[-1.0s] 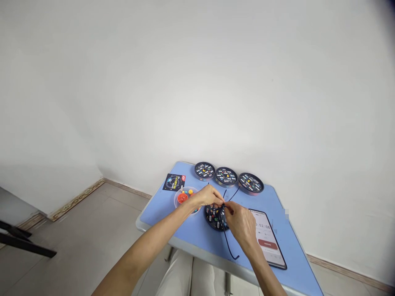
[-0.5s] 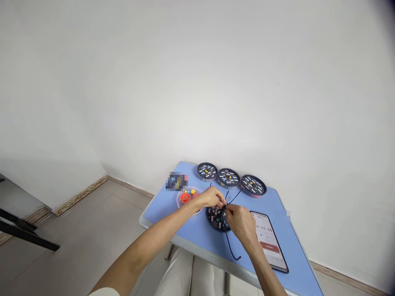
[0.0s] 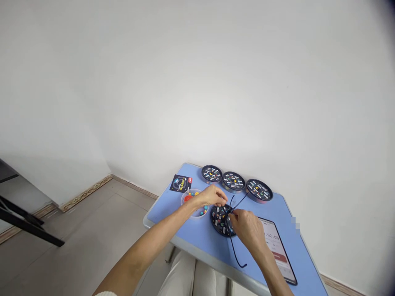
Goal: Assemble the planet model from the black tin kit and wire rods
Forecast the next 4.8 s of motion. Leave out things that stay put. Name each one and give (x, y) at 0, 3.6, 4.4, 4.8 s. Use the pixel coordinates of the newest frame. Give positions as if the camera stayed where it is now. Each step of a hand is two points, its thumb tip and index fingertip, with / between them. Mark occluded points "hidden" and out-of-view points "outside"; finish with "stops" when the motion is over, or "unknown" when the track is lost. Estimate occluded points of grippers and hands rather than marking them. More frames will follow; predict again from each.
short black plastic peg: hidden hidden (198, 252) (196, 261)
small thin black rod: hidden (220, 224) (223, 262) (218, 263)
left hand: (225, 203)/(229, 204) (202, 205)/(203, 206) (196, 248)/(198, 244) (195, 261)/(195, 259)
right hand: (235, 214)/(234, 221) (219, 225)/(216, 227) (222, 266)/(218, 259) (219, 268)/(214, 262)

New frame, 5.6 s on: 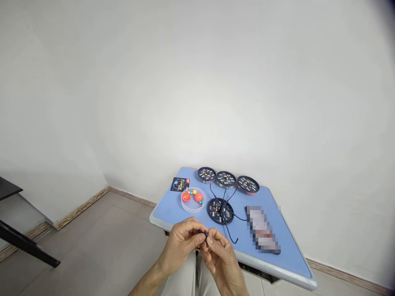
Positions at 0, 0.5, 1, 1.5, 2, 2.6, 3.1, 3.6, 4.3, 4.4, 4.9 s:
short black plastic peg: (202, 234) (203, 232) (202, 230) (200, 231) (203, 232) (204, 233) (204, 233) (209, 234) (226, 225) (228, 220) (228, 196)
small thin black rod: (207, 235) (205, 235) (210, 230) (212, 233) (213, 234) (212, 234) (212, 232) (215, 232) (230, 226) (231, 220) (232, 196)
left hand: (208, 234)/(209, 236) (204, 225)/(205, 233) (202, 228)/(205, 229) (199, 233)/(202, 228) (201, 234)/(205, 229) (204, 233)/(208, 230) (208, 234)/(210, 232) (210, 235)/(210, 232) (229, 226)/(230, 225) (232, 219)/(233, 219) (218, 189)/(220, 191)
right hand: (208, 235)/(209, 244) (206, 236)/(205, 232) (213, 234)/(209, 235) (214, 236)/(211, 244) (214, 235)/(212, 246) (215, 237)/(210, 238) (213, 235)/(209, 239) (214, 235)/(211, 240) (229, 227)/(228, 228) (230, 219)/(230, 224) (231, 195)/(232, 198)

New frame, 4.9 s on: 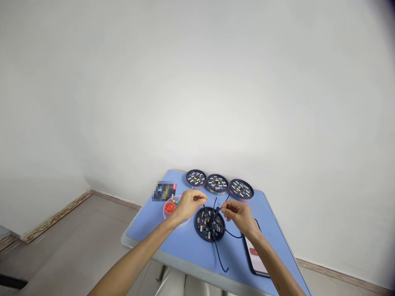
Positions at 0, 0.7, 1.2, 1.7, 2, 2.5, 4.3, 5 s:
left hand: (206, 200)/(209, 202) (211, 211)/(216, 213) (210, 214)/(215, 213) (210, 214)/(214, 214) (210, 214)/(214, 214) (181, 190)/(182, 193) (158, 227)/(164, 221) (158, 226)/(162, 222)
right hand: (221, 209)/(223, 212) (219, 213)/(217, 215) (221, 214)/(214, 216) (221, 214)/(214, 218) (224, 216)/(215, 213) (229, 204)/(224, 203) (165, 216)/(168, 208) (173, 213)/(173, 209)

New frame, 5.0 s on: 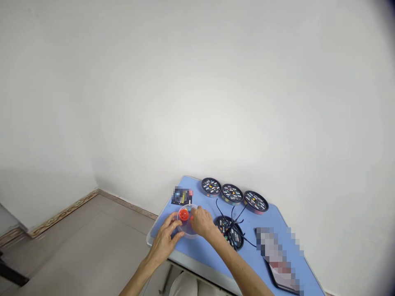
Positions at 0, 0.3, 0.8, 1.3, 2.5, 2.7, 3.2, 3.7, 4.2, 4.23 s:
left hand: (181, 230)/(184, 226) (181, 230)/(184, 224) (181, 230)/(183, 225) (182, 228)/(184, 224) (185, 213)/(186, 211) (188, 225)/(186, 212) (184, 223)/(185, 215) (181, 206)/(186, 208) (185, 207)/(189, 209) (184, 207)/(189, 210)
right hand: (194, 218)/(192, 214) (195, 219)/(192, 215) (186, 215)/(188, 209) (186, 215)/(189, 209) (200, 204)/(193, 205) (199, 202)/(194, 206) (198, 208)/(192, 205) (200, 207)/(193, 203) (197, 208)/(191, 209) (197, 207)/(191, 209)

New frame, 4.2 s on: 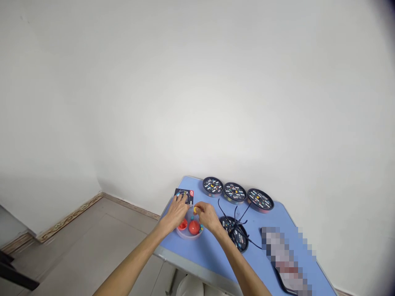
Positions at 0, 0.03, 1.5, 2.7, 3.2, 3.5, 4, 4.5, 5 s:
yellow planet ball: (195, 210) (195, 210) (192, 206) (282, 276) (272, 280) (269, 281) (267, 278) (264, 276) (263, 274)
left hand: (185, 208)/(190, 210) (185, 208)/(190, 211) (186, 210)/(191, 211) (218, 258)/(223, 246) (259, 283)/(262, 279) (258, 282)/(266, 289) (260, 280)/(263, 295) stops
right hand: (198, 209)/(192, 211) (198, 209)/(192, 211) (194, 205)/(191, 205) (287, 271)/(276, 265) (278, 281)/(270, 271) (274, 280)/(265, 272) (269, 276)/(261, 271) (265, 277)/(260, 269) (264, 275)/(258, 270)

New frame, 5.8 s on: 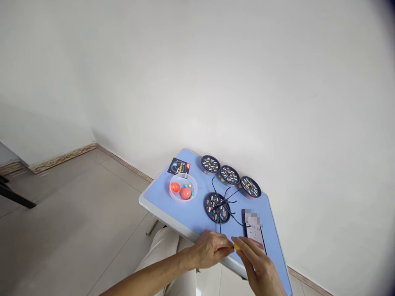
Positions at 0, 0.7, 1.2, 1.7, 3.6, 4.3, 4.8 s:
yellow planet ball: (238, 247) (233, 243) (233, 242) (234, 243) (228, 240) stops
right hand: (240, 250)/(229, 240) (234, 242)/(233, 246) (235, 249)/(235, 229) (235, 247)/(228, 235) (186, 188)/(185, 189) (186, 190)/(187, 185) (181, 190)/(182, 183)

